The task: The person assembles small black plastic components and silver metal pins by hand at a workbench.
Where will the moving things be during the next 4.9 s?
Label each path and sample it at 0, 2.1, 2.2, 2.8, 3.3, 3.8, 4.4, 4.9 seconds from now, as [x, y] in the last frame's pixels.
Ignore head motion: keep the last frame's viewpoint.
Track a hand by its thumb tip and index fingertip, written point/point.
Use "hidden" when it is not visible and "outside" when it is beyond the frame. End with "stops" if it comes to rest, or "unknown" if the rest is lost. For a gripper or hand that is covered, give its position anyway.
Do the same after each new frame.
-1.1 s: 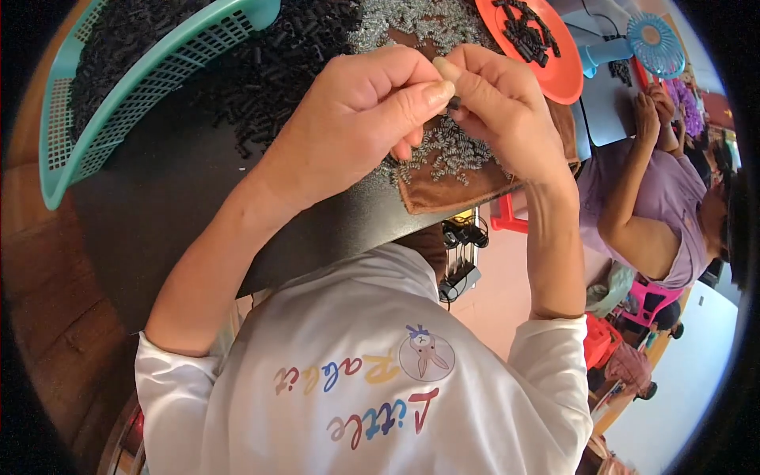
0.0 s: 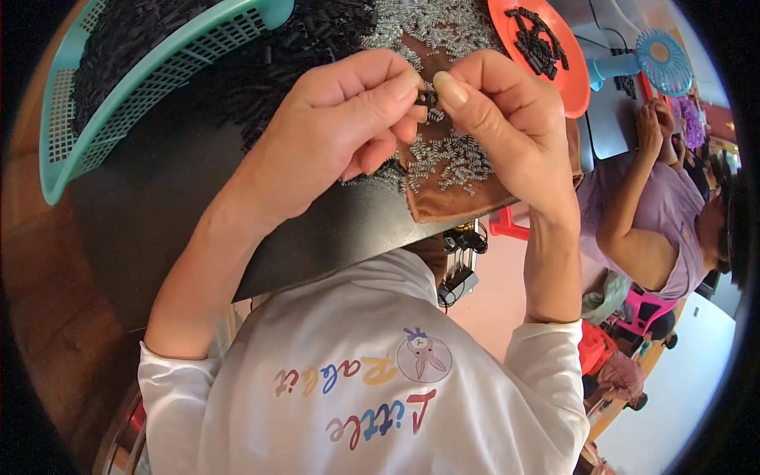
black plastic barrel: [424, 99] [238, 138] [236, 137] [271, 157] [330, 175] [374, 182] [366, 187] [366, 190]
black plastic plunger: hidden hidden hidden [332, 150] [374, 175] [391, 189] [385, 193] [386, 197]
small silver spring: [431, 90] [243, 136] [242, 135] hidden hidden hidden hidden hidden
left hand: [408, 79]/[425, 99] [210, 133]/[237, 129] [209, 132]/[236, 127] [243, 146]/[271, 154] [305, 156]/[329, 171] [348, 162]/[366, 187] [343, 165]/[360, 193] [343, 165]/[357, 196]
right hand: [445, 85]/[451, 107] [352, 135]/[341, 123] [348, 179]/[340, 167] [341, 161]/[344, 143] [384, 192]/[386, 171] [401, 204]/[407, 182] [394, 202]/[403, 187] [397, 208]/[406, 193]

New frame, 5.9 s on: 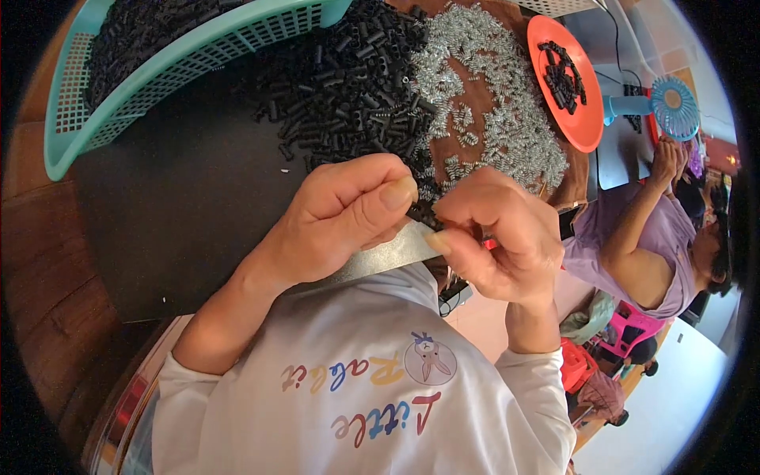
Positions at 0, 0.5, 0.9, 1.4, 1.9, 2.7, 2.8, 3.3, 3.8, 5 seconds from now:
black plastic barrel: [418, 211] [417, 210] [420, 215] [418, 217] [418, 221] [415, 225] [413, 227] [414, 242] [433, 226] hidden
black plastic plunger: [436, 223] [437, 222] [436, 225] [432, 225] [432, 229] [421, 241] [414, 245] [412, 251] [427, 244] hidden
left hand: [399, 189]/[404, 216] [396, 189]/[401, 213] [405, 199]/[402, 216] [404, 197]/[402, 215] [409, 201]/[397, 220] [410, 200]/[403, 225] [408, 197]/[394, 227] [424, 216]/[387, 245] [414, 191]/[413, 232] [411, 249]/[397, 250]
right hand: [436, 231]/[454, 217] [440, 235]/[458, 217] [440, 238]/[450, 220] [436, 234]/[443, 219] [433, 234]/[444, 224] [410, 251]/[429, 202] [407, 257]/[420, 189] [390, 260]/[425, 221] [412, 248]/[439, 209] [483, 138]/[473, 112]

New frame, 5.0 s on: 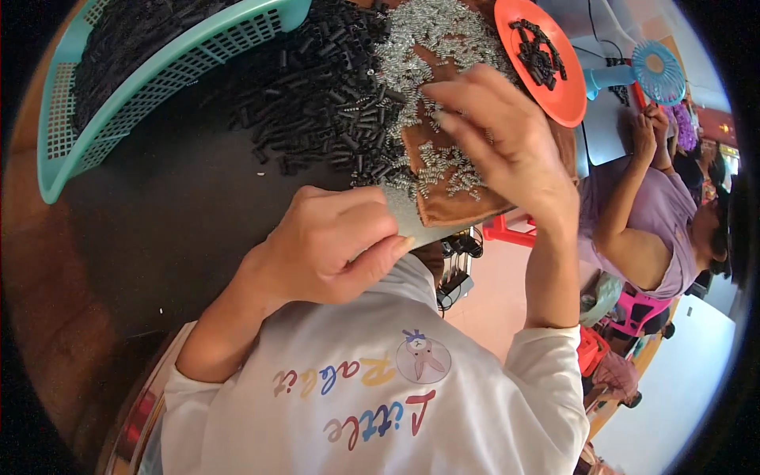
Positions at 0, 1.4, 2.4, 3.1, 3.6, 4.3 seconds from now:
black plastic barrel: hidden hidden hidden [367, 139] [355, 157] [352, 143]
left hand: [391, 240]/[376, 243] [218, 114]/[245, 131] [243, 110]/[271, 133] [307, 111]/[331, 135] [333, 124]/[351, 168] [329, 118]/[351, 142]
right hand: [455, 121]/[440, 96] [392, 173]/[389, 161] [377, 130]/[384, 120] [373, 154]/[376, 133] [427, 138]/[431, 118] [454, 68]/[453, 59]

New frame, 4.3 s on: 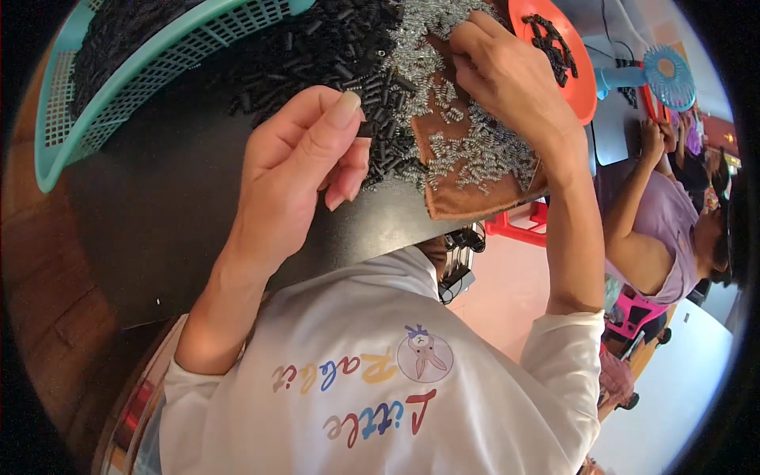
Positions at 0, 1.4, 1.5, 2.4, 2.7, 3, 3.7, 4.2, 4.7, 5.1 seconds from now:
black plastic barrel: [363, 129] [332, 94] [319, 87] [274, 104] [272, 102] [272, 104] [309, 120] [373, 145] [394, 156] [394, 168]
black plastic plunger: hidden hidden hidden hidden hidden hidden [375, 136] [414, 149] [417, 167] [410, 176]
small silver spring: hidden [334, 95] [312, 92] [279, 104] hidden hidden hidden hidden hidden hidden
left hand: [340, 102]/[362, 128] [293, 67]/[333, 107] [282, 64]/[334, 93] [247, 84]/[281, 109] [243, 83]/[277, 109] [244, 85]/[278, 110] [281, 98]/[308, 119] [351, 119]/[372, 142] [379, 128]/[390, 158] [378, 132]/[390, 161]
right hand: [468, 59]/[467, 49] [347, 125]/[355, 100] [353, 127]/[361, 99] [383, 153]/[373, 139] [377, 161]/[366, 148] [372, 154]/[372, 145] [392, 152]/[393, 132] [420, 169]/[429, 148] [416, 181]/[432, 167] [406, 189]/[423, 175]

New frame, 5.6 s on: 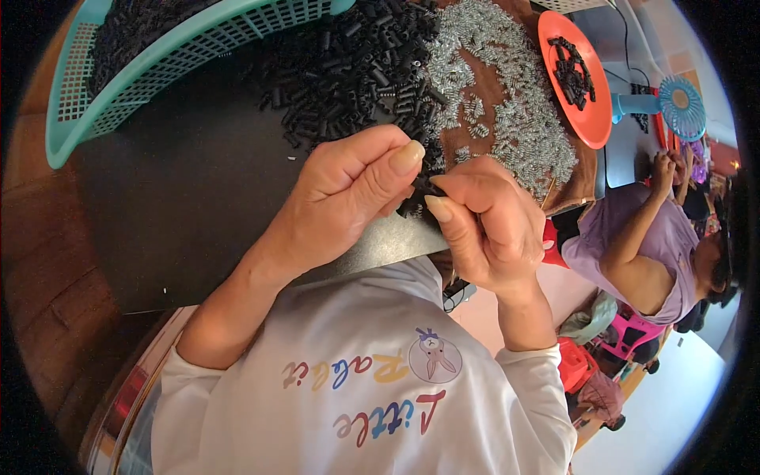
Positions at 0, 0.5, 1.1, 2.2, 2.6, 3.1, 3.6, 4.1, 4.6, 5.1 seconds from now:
black plastic barrel: [422, 183] [408, 178] [426, 197] [427, 220] [422, 234] hidden hidden hidden hidden hidden
black plastic plunger: [435, 190] [446, 203] [440, 206] [426, 236] [419, 243] hidden hidden hidden hidden hidden
black plastic barrel: hidden hidden hidden hidden hidden hidden hidden hidden [410, 131] [406, 156]
left hand: [414, 151]/[414, 178] [395, 142]/[402, 180] [420, 167]/[418, 189] [428, 177]/[411, 221] [431, 193]/[399, 241] [391, 140]/[390, 205] [444, 257]/[416, 259] [432, 238]/[410, 237] [374, 114]/[394, 152] [388, 133]/[409, 168]
right hand: [423, 202]/[446, 186] [426, 218]/[454, 193] [428, 215]/[450, 196] [402, 249]/[443, 210] [391, 246]/[437, 221] [571, 89]/[576, 81] [451, 104]/[436, 89] [400, 93]/[402, 74] [422, 152]/[414, 124] [429, 177]/[418, 134]

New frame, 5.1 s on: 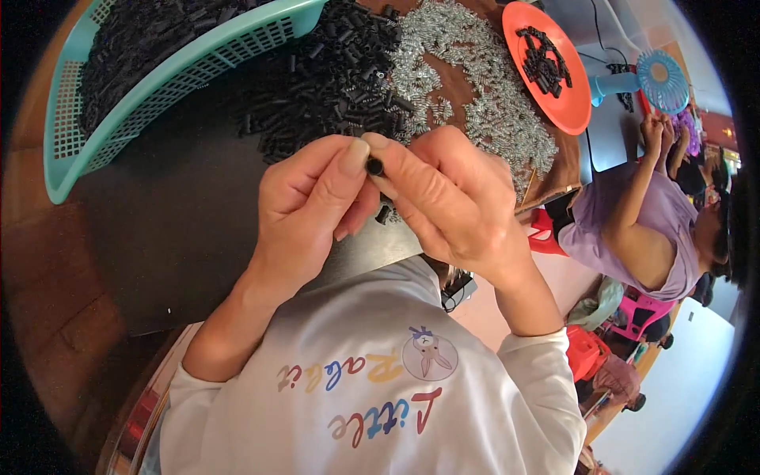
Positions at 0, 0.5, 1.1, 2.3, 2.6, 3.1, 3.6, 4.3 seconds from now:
black plastic barrel: [374, 166] [361, 143] [361, 147] [347, 129] [333, 113] [299, 111] [294, 115] [305, 118]
small silver spring: hidden hidden hidden [353, 125] [335, 119] [306, 111] [299, 117] [310, 120]
left hand: [352, 147]/[379, 177] [331, 126]/[359, 134] [334, 130]/[358, 140] [323, 114]/[346, 142] [310, 100]/[335, 133] [271, 102]/[311, 123] [267, 110]/[306, 128] [278, 109]/[313, 131]
right hand: [400, 183]/[382, 145] [465, 112]/[457, 94] [466, 117]/[459, 102] [361, 140]/[370, 123] [334, 127]/[342, 109] [417, 192]/[404, 182] [401, 191]/[402, 185] [382, 181]/[387, 173]

